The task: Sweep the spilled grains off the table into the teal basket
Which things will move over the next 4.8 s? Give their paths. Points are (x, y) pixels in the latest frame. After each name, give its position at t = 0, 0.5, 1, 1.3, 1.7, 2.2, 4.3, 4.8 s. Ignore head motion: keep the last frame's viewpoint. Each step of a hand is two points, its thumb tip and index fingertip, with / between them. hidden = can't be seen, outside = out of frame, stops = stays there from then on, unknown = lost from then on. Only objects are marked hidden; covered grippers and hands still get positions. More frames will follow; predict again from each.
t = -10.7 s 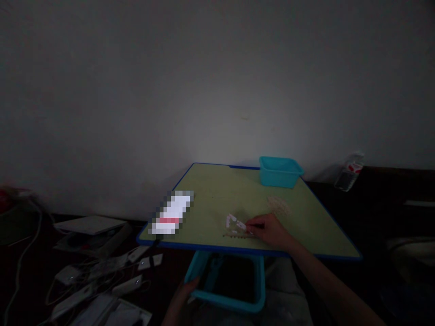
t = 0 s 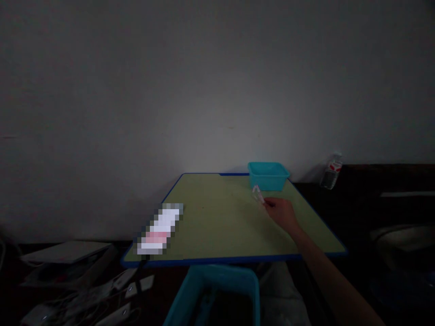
teal plastic basket with dark grains: hidden hidden (220, 204) (221, 199) (222, 188) (222, 184) stops
small clear plastic scraper: (259, 195) (264, 186) (277, 176) (283, 172) (280, 169) (292, 167) (253, 203) (284, 205)
right hand: (266, 203)/(261, 205) (273, 195)/(269, 192) unknown

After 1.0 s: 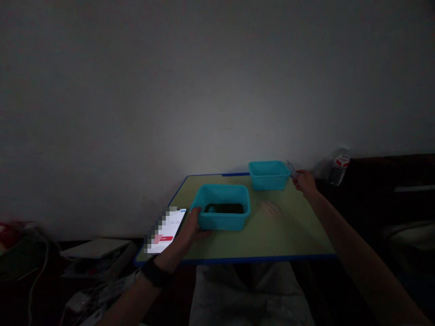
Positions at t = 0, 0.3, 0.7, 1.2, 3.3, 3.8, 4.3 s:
teal plastic basket with dark grains: (222, 206) (222, 201) (223, 190) (223, 186) stops
teal plastic basket: (269, 175) (269, 175) (267, 174) (270, 170) hidden hidden (270, 301)
small clear plastic scraper: (278, 175) (285, 170) (282, 167) (292, 166) (255, 203) (287, 204) (285, 214)
left hand: (200, 207)/(200, 209) (199, 198)/(205, 203) (203, 187)/(209, 189) (202, 184)/(196, 187) unknown

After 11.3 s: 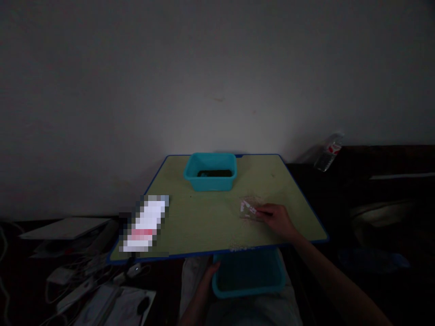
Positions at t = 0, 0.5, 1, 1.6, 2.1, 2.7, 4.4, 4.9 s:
small clear plastic scraper: (248, 210) (236, 231) (236, 231) (234, 235) (232, 232) (262, 199) (235, 236) (261, 201)
right hand: (256, 213)/(252, 213) (246, 232)/(240, 233) (247, 232)/(242, 234) (244, 236)/(238, 238) (243, 235)/(237, 235) (269, 205)/(266, 204) (246, 237)/(240, 240) (269, 204)/(266, 205)

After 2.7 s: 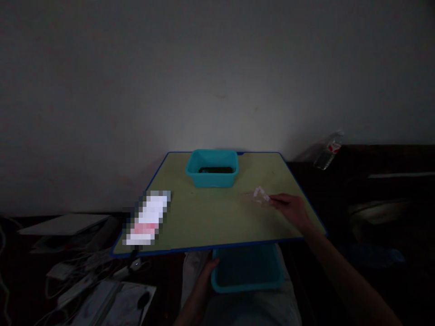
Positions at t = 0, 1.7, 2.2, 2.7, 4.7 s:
small clear plastic scraper: (262, 197) (235, 232) (261, 198) (237, 214) (268, 188)
pile of pale grains: (253, 198) (253, 198) (253, 198) (245, 202) (250, 198)
right hand: (269, 202)/(266, 201) (246, 233)/(240, 236) (269, 201)/(266, 202) (246, 216)/(242, 217) (275, 192)/(273, 191)

